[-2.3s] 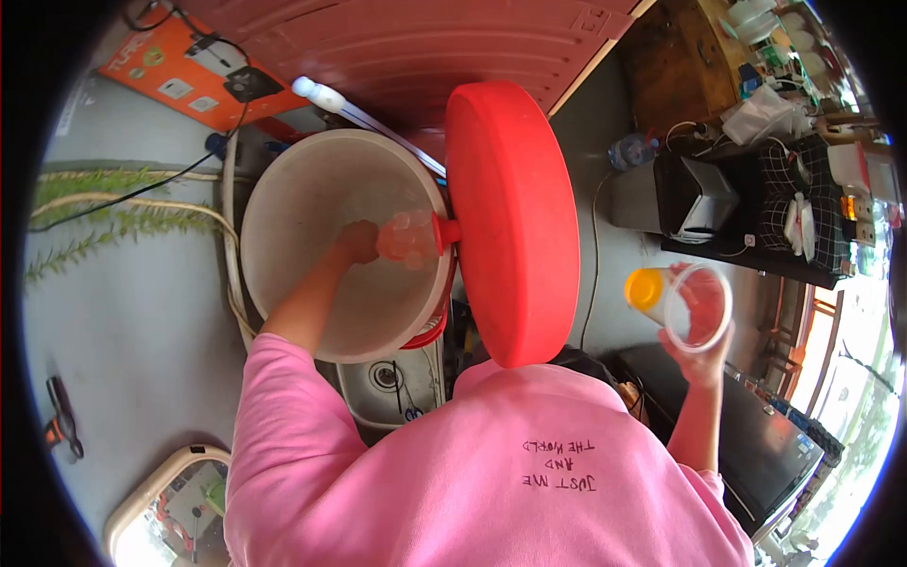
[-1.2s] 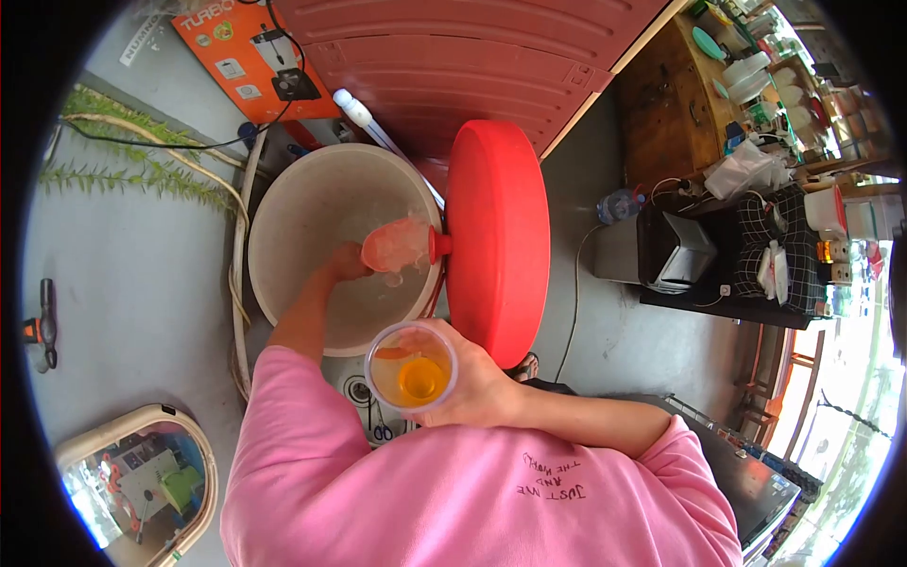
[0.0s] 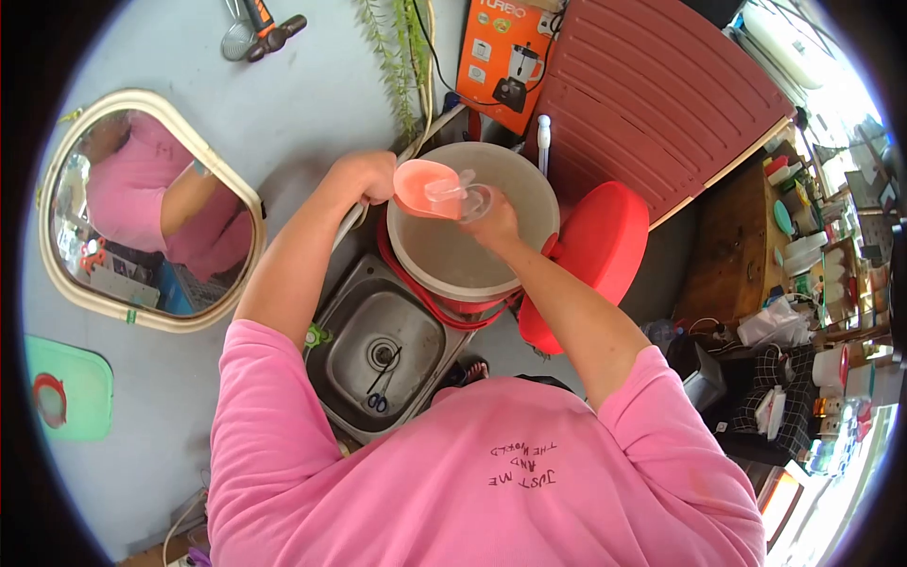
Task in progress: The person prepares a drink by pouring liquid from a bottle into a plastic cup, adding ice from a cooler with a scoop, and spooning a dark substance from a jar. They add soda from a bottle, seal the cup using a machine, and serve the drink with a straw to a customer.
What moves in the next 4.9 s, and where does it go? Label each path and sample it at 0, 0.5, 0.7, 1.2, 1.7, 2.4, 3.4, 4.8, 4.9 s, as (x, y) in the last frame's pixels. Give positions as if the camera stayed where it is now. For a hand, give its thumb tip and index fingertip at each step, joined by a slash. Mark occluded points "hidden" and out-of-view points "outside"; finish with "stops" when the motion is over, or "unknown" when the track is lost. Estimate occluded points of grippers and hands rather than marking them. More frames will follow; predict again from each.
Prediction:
clear plastic cup with orange syrup: (476, 206) (481, 202) (488, 198) (670, 178) (762, 293) (756, 272) (791, 216) (796, 238) (796, 238)
pink ice scoop: (428, 189) (439, 157) (428, 162) (549, 252) hidden hidden hidden hidden hidden
red round cooler lid: (592, 258) (592, 258) (592, 258) (586, 287) (526, 188) (621, 196) hidden (808, 188) (808, 188)
left hand: (373, 193)/(371, 194) (371, 156)/(370, 156) (374, 185)/(370, 174) (563, 244)/(562, 230) (509, 191)/(509, 188) (506, 189)/(492, 180) (676, 194)/(669, 191) (808, 227)/(808, 226) (812, 224)/(812, 224)
right hand: (459, 221)/(479, 185) (461, 204)/(495, 173) (468, 196)/(502, 171) (662, 161)/(671, 122) (754, 300)/(768, 259) (747, 274)/(758, 260) (787, 209)/(794, 220) (784, 220)/(782, 237) (786, 215)/(783, 228)

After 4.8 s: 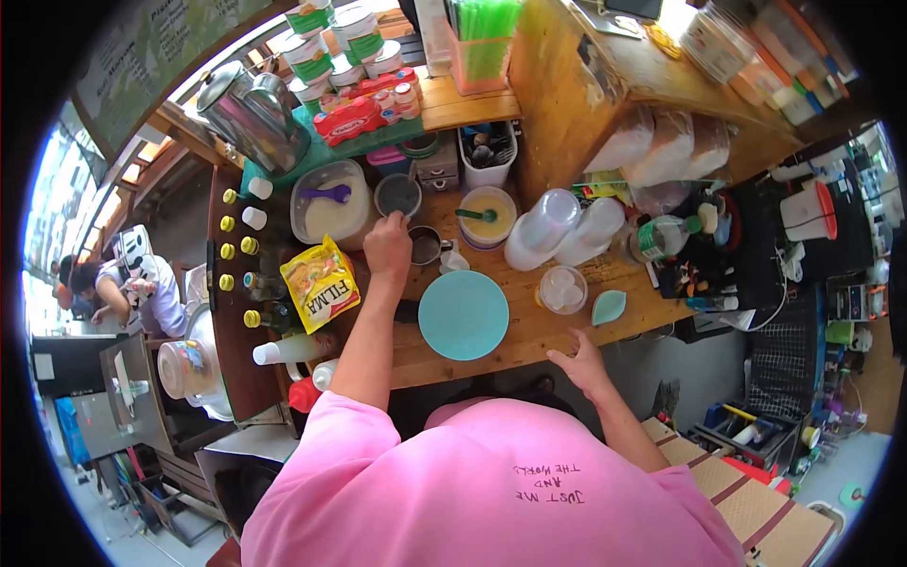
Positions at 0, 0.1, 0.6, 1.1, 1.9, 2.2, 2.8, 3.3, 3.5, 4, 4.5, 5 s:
clear jar of dark substance: (398, 197) (396, 193) (542, 350) (649, 390) (644, 335) (625, 325) (613, 324) (609, 328) (608, 331) (604, 326) (602, 333) (504, 321)
long metal spoon: (412, 173) (409, 168) (530, 267) (666, 377) (631, 357) (611, 342) (570, 305) (592, 329) (626, 354) (621, 361) (640, 369) (499, 353)
left hand: (406, 215)/(401, 216) (403, 211)/(397, 212) (523, 365)/(517, 366) (673, 366)/(670, 347) (596, 337)/(596, 336) (571, 319)/(570, 319) (521, 288)/(519, 288) (539, 311)/(535, 308) (555, 336)/(554, 329) (552, 321)/(551, 320) (552, 331)/(548, 324) (477, 319)/(477, 288)
right hand: (549, 350)/(572, 326) (549, 360)/(564, 339) (554, 285)/(494, 297) (654, 342)/(627, 355) (658, 306)/(634, 308) (639, 298)/(613, 300) (631, 302)/(607, 302) (628, 306)/(602, 307) (628, 307)/(603, 309) (625, 304)/(600, 307) (623, 309)/(597, 313) (530, 274)/(480, 289)

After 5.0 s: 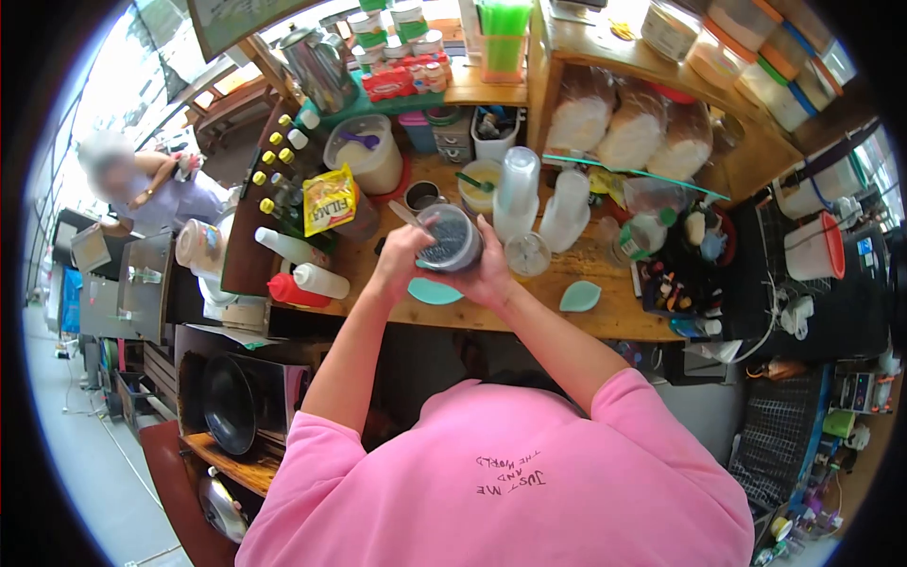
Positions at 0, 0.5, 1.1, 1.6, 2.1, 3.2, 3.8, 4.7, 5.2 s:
clear jar of dark substance: (448, 238) (416, 146) (427, 162) stops
long metal spoon: (408, 218) hidden hidden hidden hidden hidden (411, 153) stops
Sprite bottle with black cap: hidden hidden hidden hidden hidden (645, 455) (647, 389) (713, 399) (704, 368)
left hand: (426, 230)/(439, 215) (407, 142)/(414, 144) (421, 179)/(429, 153) (409, 166)/(402, 159) (491, 410)/(494, 405) (580, 448)/(594, 431) (629, 405)/(637, 341) (689, 423)/(707, 354) (693, 384)/(684, 333)
right hand: (483, 210)/(439, 212) (432, 230)/(413, 244) (621, 419)/(602, 408) (564, 506)/(555, 507) (563, 496)/(556, 500) (651, 468)/(657, 469) (707, 378)/(719, 395) (762, 389)/(779, 386) (748, 343)/(753, 344)

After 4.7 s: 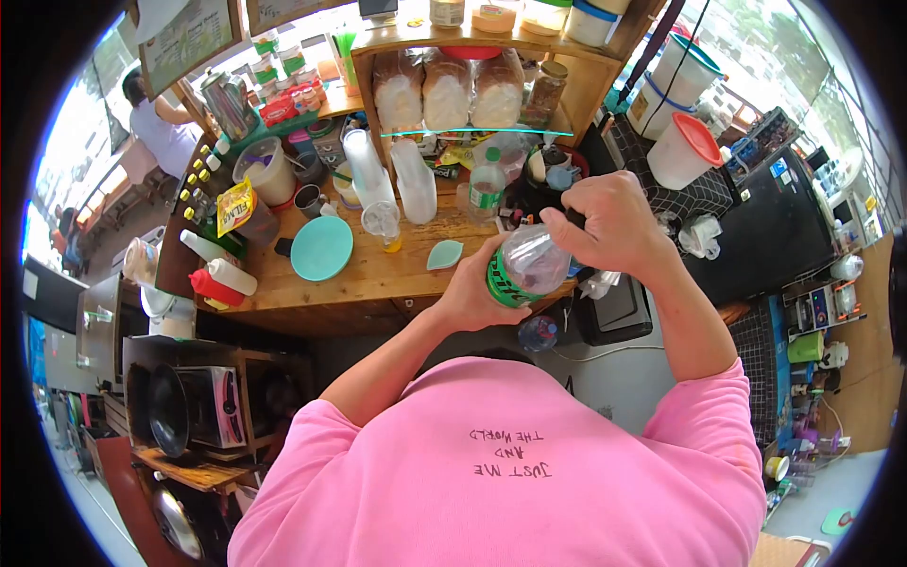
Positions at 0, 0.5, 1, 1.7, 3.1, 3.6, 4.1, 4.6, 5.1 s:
Sprite bottle with black cap: (527, 264) (532, 256) (494, 240) stops
clear bottle with green-white label: (485, 187) (485, 187) (485, 187) (483, 184) (348, 218) (335, 232) (335, 250) (338, 253) (338, 262)
green bottle cap: (492, 155) (492, 155) (492, 155) hidden (335, 128) (333, 154) (349, 180) (351, 174) (383, 146)
left hand: (527, 308)/(515, 230) (544, 286)/(509, 234) (502, 263)/(476, 221) (436, 242)/(429, 220) (357, 249)/(337, 177) (343, 257)/(331, 198) (330, 271)/(343, 219) (330, 269)/(349, 219) (342, 271)/(342, 224)
right hand: (548, 212)/(591, 218) (549, 201)/(572, 211) (494, 209)/(514, 212) (479, 149)/(495, 143) (333, 138)/(350, 119) (340, 170)/(341, 158) (370, 190)/(350, 190) (364, 191)/(347, 183) (386, 162)/(379, 146)

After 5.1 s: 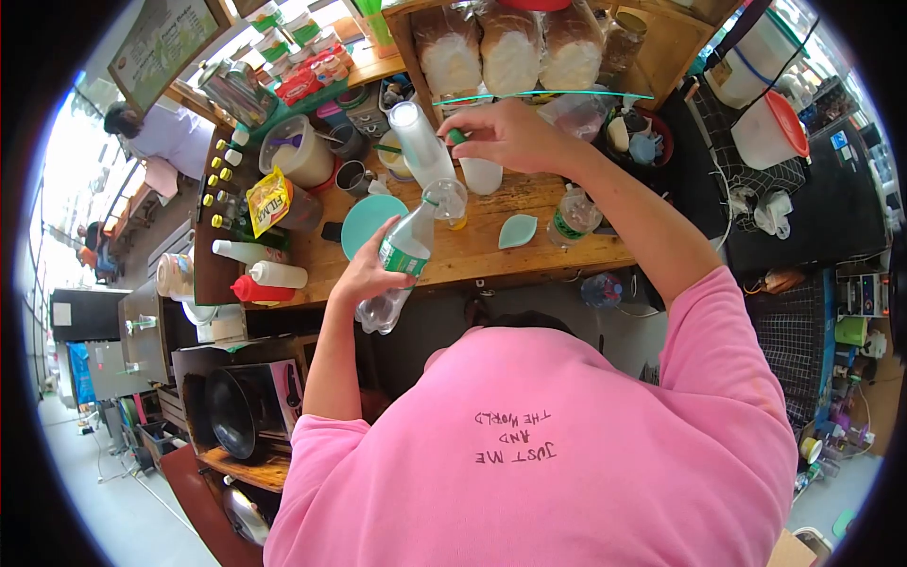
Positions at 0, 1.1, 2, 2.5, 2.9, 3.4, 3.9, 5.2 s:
clear bottle with green-white label: (401, 258) (395, 251) (392, 249) (405, 240) (482, 179) (568, 141) (567, 151) (564, 152)
green bottle cap: (455, 137) (520, 228) (467, 197) (435, 180) (539, 121) (597, 110) (589, 121) (576, 121)
left hand: (412, 278)/(403, 217) (408, 272)/(390, 216) (396, 270)/(383, 215) (413, 264)/(399, 199) (479, 221)/(487, 131) (583, 171)/(558, 113) (580, 176)/(562, 126) (574, 172)/(556, 126)
right hand: (458, 153)/(444, 131) (519, 228)/(512, 226) (477, 202)/(476, 212) (436, 191)/(432, 176) (558, 133)/(524, 104) (592, 121)/(617, 131) (586, 122)/(604, 118) (563, 115)/(587, 129)

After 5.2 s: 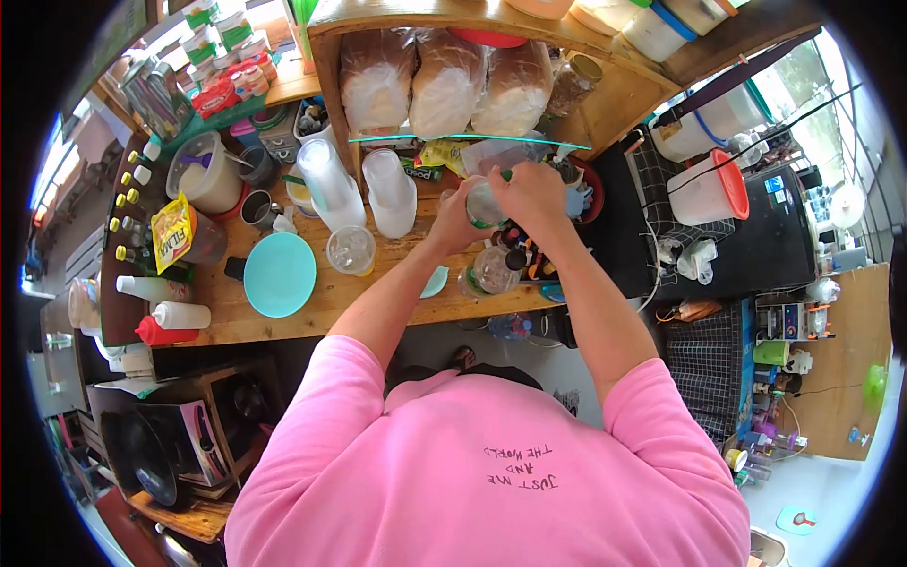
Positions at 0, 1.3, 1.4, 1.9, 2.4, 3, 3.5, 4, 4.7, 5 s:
Sprite bottle with black cap: (492, 271) (596, 343) (607, 333) (608, 321) (689, 356) (721, 430) (745, 448) (746, 472) (732, 486) (733, 487)
left hand: (495, 226)/(482, 175) (586, 387)/(608, 286) (602, 384)/(619, 287) (601, 370)/(619, 270) (676, 389)/(710, 323) (710, 451)/(743, 420) (738, 462)/(760, 441) (742, 482)/(760, 467) (732, 486)/(743, 484) (733, 486)/(742, 484)
right hand: (492, 168)/(515, 183) (655, 321)/(690, 295) (665, 341)/(693, 304) (663, 307)/(682, 281) (743, 347)/(763, 358) (762, 430)/(760, 442) (777, 446)/(769, 462) (771, 475)/(766, 477) (751, 492)/(742, 498) (751, 491)/(746, 498)

